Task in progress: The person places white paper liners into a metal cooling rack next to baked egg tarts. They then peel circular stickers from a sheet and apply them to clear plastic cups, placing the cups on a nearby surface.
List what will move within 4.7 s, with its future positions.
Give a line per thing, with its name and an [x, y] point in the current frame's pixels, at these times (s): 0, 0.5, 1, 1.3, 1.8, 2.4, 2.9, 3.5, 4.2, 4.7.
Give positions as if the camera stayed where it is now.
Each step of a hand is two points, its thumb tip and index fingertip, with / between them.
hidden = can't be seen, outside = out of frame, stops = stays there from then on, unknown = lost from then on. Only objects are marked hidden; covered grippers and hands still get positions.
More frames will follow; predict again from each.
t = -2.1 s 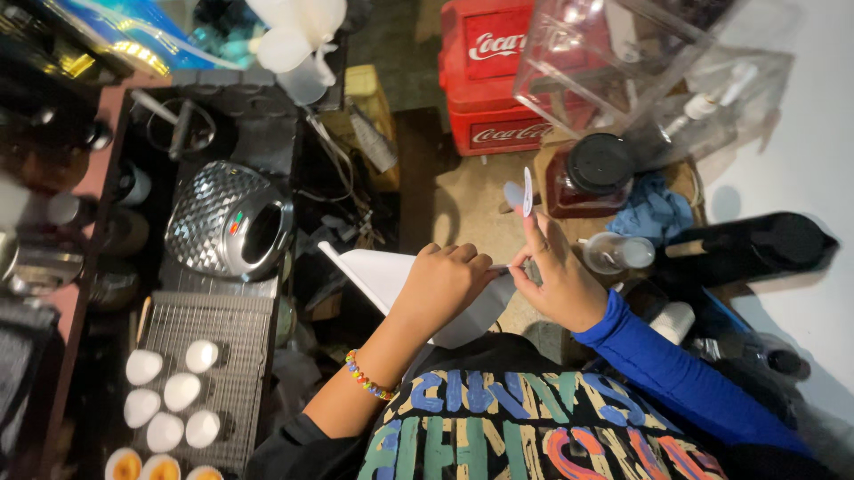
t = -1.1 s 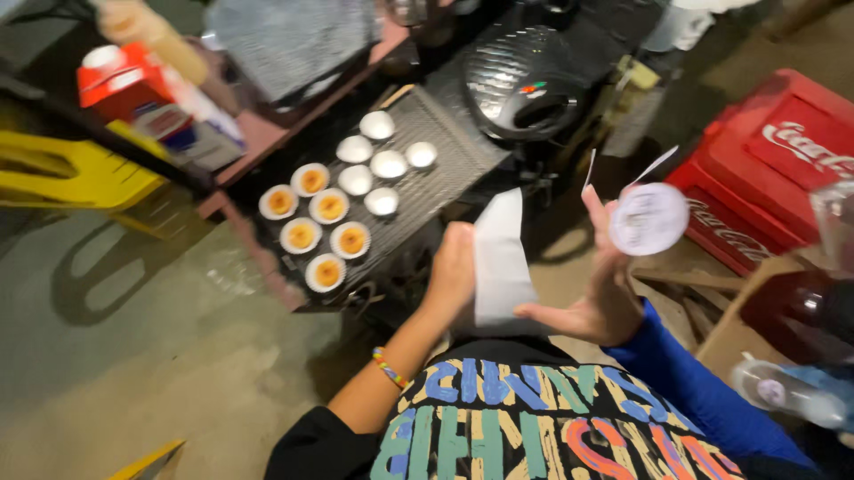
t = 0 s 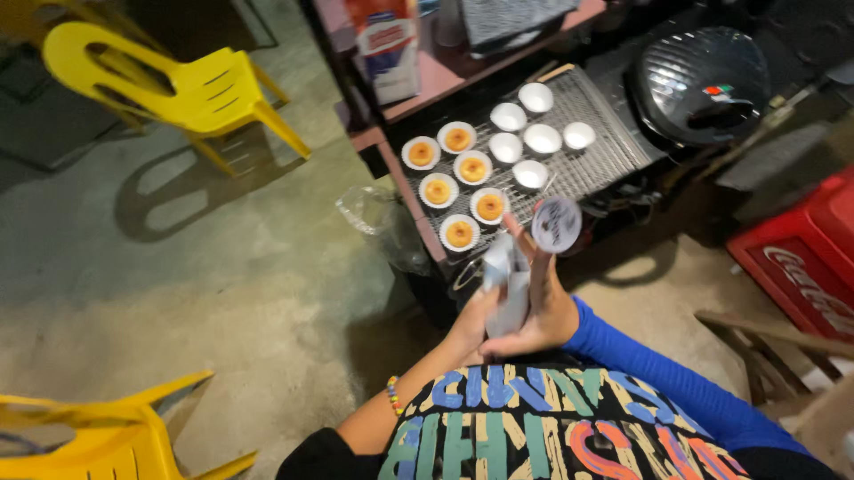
white sticker backing sheet: [504, 287] [472, 313] [482, 315] [481, 311] [465, 296] [434, 255] [445, 268] [447, 299] [440, 256] [434, 262]
round white logo sticker: [556, 224] [489, 226] [496, 243] [499, 234] [493, 185] [495, 170] [490, 136] [468, 180] [481, 157] [466, 160]
left hand: [497, 285]/[504, 277] [460, 308]/[485, 308] [488, 329]/[496, 314] [486, 330]/[488, 333] [491, 330]/[467, 297] [433, 245]/[404, 262] [414, 243]/[426, 236] [456, 306]/[443, 250] [461, 253]/[432, 266] [436, 248]/[440, 239]
right hand: [485, 351]/[552, 239] [445, 331]/[484, 230] [476, 384]/[488, 248] [469, 376]/[488, 243] [515, 280]/[490, 205] [478, 270]/[488, 185] [503, 226]/[491, 152] [464, 274]/[462, 194] [476, 216]/[480, 167] [459, 252]/[464, 172]

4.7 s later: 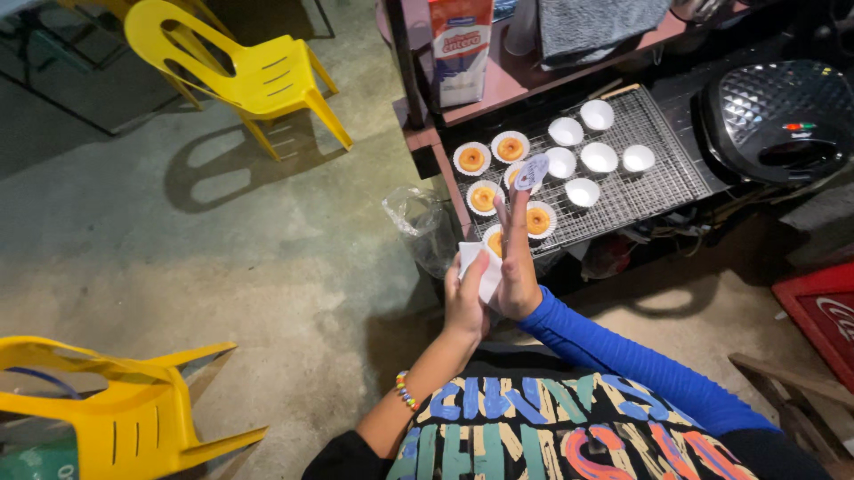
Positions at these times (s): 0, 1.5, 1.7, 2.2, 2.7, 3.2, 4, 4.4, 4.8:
white sticker backing sheet: [480, 269] [394, 187] [411, 178] [401, 194] [410, 216] [411, 215] hidden hidden hidden
round white logo sticker: hidden hidden hidden hidden [545, 197] [542, 209] [600, 267] outside outside
round white logo sticker: hidden [550, 181] [563, 178] [562, 182] hidden hidden [638, 241] outside outside
round white logo sticker: [531, 172] [600, 157] [613, 161] [615, 167] [601, 168] [598, 181] [679, 228] outside outside
left hand: [481, 255]/[485, 246] [398, 196]/[386, 182] [411, 190]/[405, 172] [409, 195]/[387, 195] [419, 218]/[408, 216] [398, 227]/[394, 223] [467, 212]/[456, 193] [840, 341]/[828, 332] outside
right hand: [514, 264]/[524, 183] [593, 234]/[591, 169] [605, 235]/[604, 175] [606, 235]/[610, 177] [591, 238]/[593, 182] [586, 249]/[592, 192] [707, 270]/[677, 232] outside outside

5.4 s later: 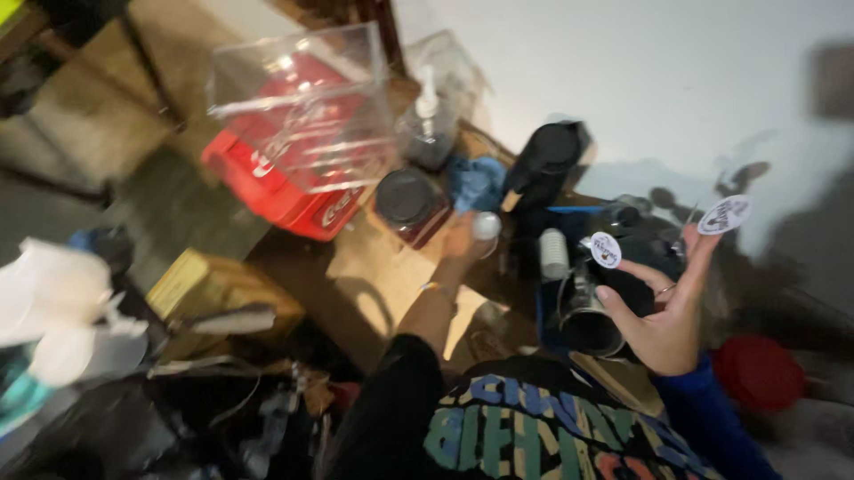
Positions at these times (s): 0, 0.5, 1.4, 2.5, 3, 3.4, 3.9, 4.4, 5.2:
round white logo sticker: [604, 249] [614, 233] [635, 198] [703, 167] [672, 171] [672, 236] [639, 257] [633, 252] [660, 269]
round white logo sticker: [693, 213] hidden hidden [831, 148] [784, 148] [748, 149] [709, 167] [698, 167] [783, 147]
round white logo sticker: [725, 215] [696, 198] [798, 169] outside outside outside [836, 137] [811, 139] outside
clear plastic cup with logo: [484, 232] [506, 238] [584, 344] [524, 300] [534, 330] [484, 296] [486, 300] [487, 296] [508, 291]
clear plastic cup: hidden hidden [635, 273] [689, 258] [629, 289] [573, 239] [572, 237] [572, 233] [624, 247]
left hand: [498, 240]/[474, 207] [468, 250]/[486, 241] [624, 356]/[611, 289] [521, 285]/[560, 257] [522, 308]/[579, 284] [475, 271]/[531, 225] [462, 254]/[517, 216] [463, 248]/[515, 215] [527, 271]/[557, 229]
right hand: [609, 288]/[717, 228] [554, 275]/[677, 218] [668, 273]/[778, 178] [771, 255]/outside [699, 262]/[851, 148] [716, 237]/outside [681, 255]/[829, 160] [671, 252]/[802, 156] [649, 282]/[829, 191]

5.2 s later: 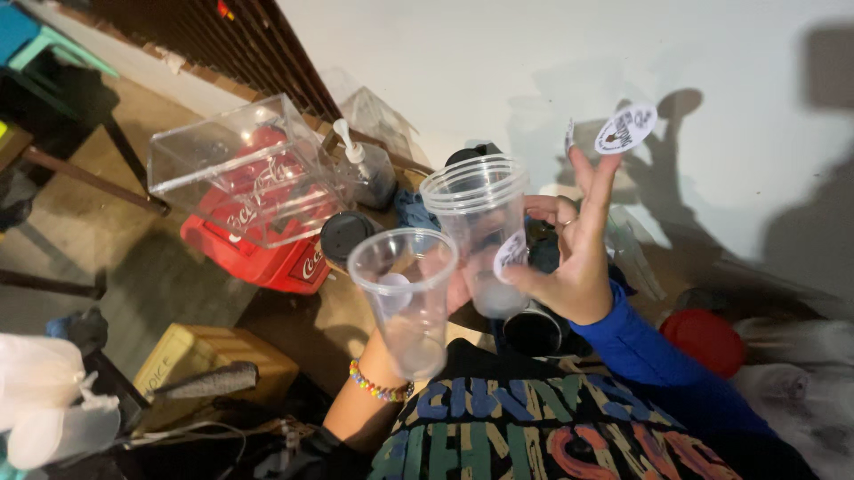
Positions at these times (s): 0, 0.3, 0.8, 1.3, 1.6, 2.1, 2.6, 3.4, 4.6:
round white logo sticker: [510, 256] [530, 222] [623, 323] [749, 391] outside outside outside hidden hidden
round white logo sticker: [570, 137] [541, 193] [678, 328] outside outside outside outside hidden outside
round white logo sticker: [626, 128] [594, 181] [786, 364] outside outside outside outside outside outside
clear plastic cup with logo: [408, 301] [451, 292] [510, 342] [589, 402] [709, 438] [788, 474] [707, 379] [645, 352] [650, 369]
clear plastic cup: [486, 243] [491, 204] [605, 332] [729, 404] outside outside outside outside hidden
clear plastic cup: hidden hidden hidden hidden hidden outside [840, 339] [781, 299] [787, 348]
left hand: [410, 279]/[446, 239] [398, 280]/[483, 235] [494, 344]/[553, 314] [567, 411]/[632, 380] [681, 454]/[736, 395] outside/[807, 421] [708, 405]/[713, 323] [636, 340]/[659, 289] [641, 353]/[665, 314]
right hand: [505, 269]/[617, 165] [526, 259]/[595, 191] [635, 372]/[770, 371] [778, 458]/outside outside outside outside outside outside

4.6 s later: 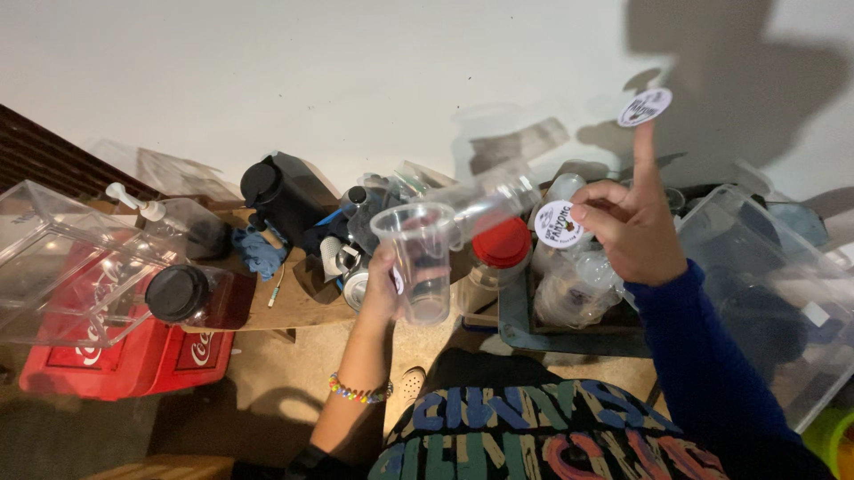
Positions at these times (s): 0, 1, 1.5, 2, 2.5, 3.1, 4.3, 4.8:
round white logo sticker: [559, 224] [508, 247] [507, 249] [506, 252] [518, 245] [593, 198] hidden hidden
round white logo sticker: [645, 107] [581, 111] [577, 114] [599, 119] [593, 187] [773, 105] [529, 252] [513, 244]
clear plastic cup with logo: [419, 263] [422, 292] [423, 289] [431, 295] [447, 298] [409, 270] [459, 314] [458, 307]
clear plastic cup: [491, 200] [491, 248] [492, 247] [495, 245] [518, 243] [610, 200] hidden hidden
clear plastic cup: hidden hidden hidden hidden [455, 225] [449, 217] [495, 254] [489, 245]
left hand: [390, 250]/[423, 218] [402, 321]/[435, 254] [401, 316]/[434, 248] [412, 332]/[442, 258] [432, 341]/[455, 263] [407, 271]/[418, 228] [448, 358]/[464, 277] [444, 353]/[459, 273]
right hand: [580, 212]/[655, 116] [526, 234]/[585, 128] [524, 236]/[582, 132] [523, 241]/[602, 146] [521, 265]/[566, 184] [630, 191]/[749, 125] [550, 242]/[545, 238] [535, 239]/[532, 237]

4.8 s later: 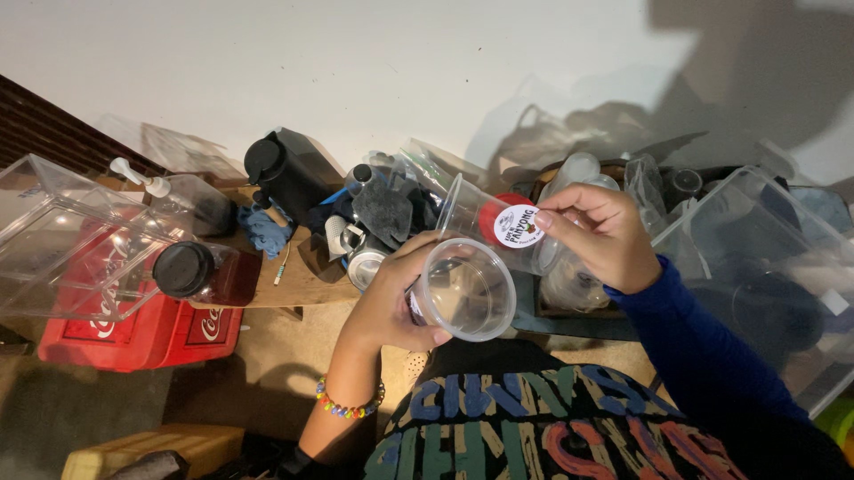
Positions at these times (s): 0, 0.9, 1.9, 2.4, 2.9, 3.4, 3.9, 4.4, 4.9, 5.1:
round white logo sticker: [519, 225] [514, 218] [614, 172] [554, 219] hidden hidden hidden hidden hidden hidden
clear plastic cup with logo: [460, 289] [469, 295] [432, 254] [439, 301] [390, 400] outside outside outside outside outside
clear plastic cup: [494, 225] [497, 219] [629, 175] [577, 204] hidden hidden hidden hidden hidden hidden
left hand: [445, 335]/[463, 254] [458, 339]/[469, 249] [421, 254]/[435, 210] [451, 319]/[457, 263] [405, 427]/[403, 353] outside/[278, 437] outside outside/[132, 476] outside outside
right hand: [543, 221]/[539, 218] [540, 230]/[542, 191] [629, 200]/[659, 139] [479, 276]/[454, 251] [401, 348]/[390, 339] [269, 428]/[256, 426] outside [103, 469]/[86, 465] outside outside

